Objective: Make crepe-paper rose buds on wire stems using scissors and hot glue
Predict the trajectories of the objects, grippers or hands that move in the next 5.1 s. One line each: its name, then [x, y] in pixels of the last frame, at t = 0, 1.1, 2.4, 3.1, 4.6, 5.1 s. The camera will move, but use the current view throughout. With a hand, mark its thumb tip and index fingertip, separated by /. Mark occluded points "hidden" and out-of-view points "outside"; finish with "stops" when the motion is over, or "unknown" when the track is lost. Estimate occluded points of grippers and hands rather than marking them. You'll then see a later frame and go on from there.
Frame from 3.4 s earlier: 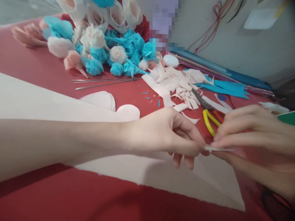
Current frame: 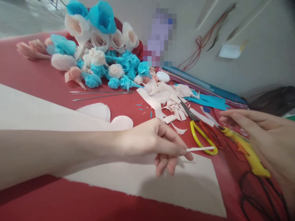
wire stem with pale pink wrapped tip: [180, 152] [180, 152] [181, 151] [180, 152] [186, 162] [186, 167]
left hand: [184, 154]/[196, 165] [182, 155]/[197, 166] [182, 154]/[196, 165] [184, 154]/[197, 165] [186, 164]/[198, 182] [187, 168]/[200, 190]

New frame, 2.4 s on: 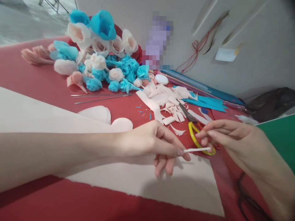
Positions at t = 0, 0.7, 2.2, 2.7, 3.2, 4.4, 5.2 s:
wire stem with pale pink wrapped tip: [179, 152] [178, 152] [184, 162] [184, 167] [184, 163] [180, 165] [171, 166]
left hand: [180, 155]/[193, 165] [182, 155]/[193, 165] [183, 164]/[195, 181] [185, 168]/[197, 188] [182, 164]/[195, 181] [180, 169]/[196, 192] [194, 157]/[192, 168]
right hand: [206, 132]/[205, 132] [209, 123]/[215, 142] [198, 166]/[189, 168] [209, 169]/[196, 172] [201, 166]/[191, 167] [203, 168]/[202, 177] [196, 149]/[198, 166]

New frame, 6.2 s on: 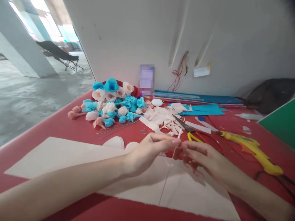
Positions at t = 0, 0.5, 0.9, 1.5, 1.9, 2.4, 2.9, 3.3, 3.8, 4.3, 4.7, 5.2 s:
wire stem with pale pink wrapped tip: [171, 163] [182, 164] [193, 182] [196, 173] [198, 173] [178, 179] [197, 146] [204, 153] [199, 158] [201, 159] [199, 159] [199, 160]
small pale pink crepe-paper petal: hidden [162, 157] [162, 157] [161, 154] [165, 139] [122, 197] [135, 198] [179, 151] [185, 151] [186, 147] [184, 145] [183, 146]
left hand: [178, 143]/[182, 156] [185, 140]/[190, 149] [179, 139]/[184, 143] [162, 157]/[162, 156] [166, 137]/[165, 145] [128, 197]/[126, 196] [142, 193]/[137, 192] [182, 145]/[179, 147] [190, 147]/[187, 148] [192, 147]/[196, 161] [188, 143]/[194, 159] [189, 144]/[194, 162]
right hand: [181, 149]/[177, 156] [178, 167]/[175, 171] [182, 159]/[178, 167] [182, 155]/[189, 166] [182, 149]/[191, 165] [176, 157]/[180, 171] [193, 137]/[195, 149] [200, 150]/[193, 147] [196, 157]/[194, 158] [198, 156]/[191, 153] [197, 158]/[189, 157] [195, 158]/[192, 167]

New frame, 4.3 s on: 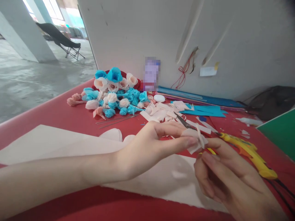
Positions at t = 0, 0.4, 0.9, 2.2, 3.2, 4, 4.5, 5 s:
wire stem with pale pink wrapped tip: [205, 155] [203, 155] [202, 156] [201, 156] [203, 155] [202, 153] [201, 155] [191, 156]
small pale pink crepe-paper petal: [195, 141] [191, 139] [191, 139] [191, 140] [192, 143] [190, 150] [188, 153] [178, 155]
left hand: [199, 141]/[202, 156] [194, 137]/[199, 154] [195, 139]/[200, 157] [196, 139]/[200, 150] [197, 141]/[198, 154] [192, 143]/[189, 151] [186, 145]/[186, 151] [178, 151]/[179, 154]
right hand: [203, 151]/[194, 149] [202, 153]/[191, 152] [199, 153]/[194, 163] [200, 154]/[191, 149] [199, 151]/[195, 159] [197, 151]/[194, 168] [197, 155]/[189, 162] [184, 157]/[183, 164]

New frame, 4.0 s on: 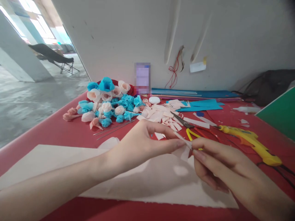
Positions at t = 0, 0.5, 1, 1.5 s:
wire stem with pale pink wrapped tip: [197, 152] [197, 153] [190, 156] [191, 163]
small pale pink crepe-paper petal: [184, 150] [184, 153] [177, 156] [178, 166]
left hand: [185, 143]/[184, 152] [181, 146]/[182, 152] [177, 151]/[178, 155] [176, 160]/[179, 163]
right hand: [192, 151]/[192, 168] [193, 154]/[187, 162] [184, 157]/[183, 165] [183, 162]/[195, 180]

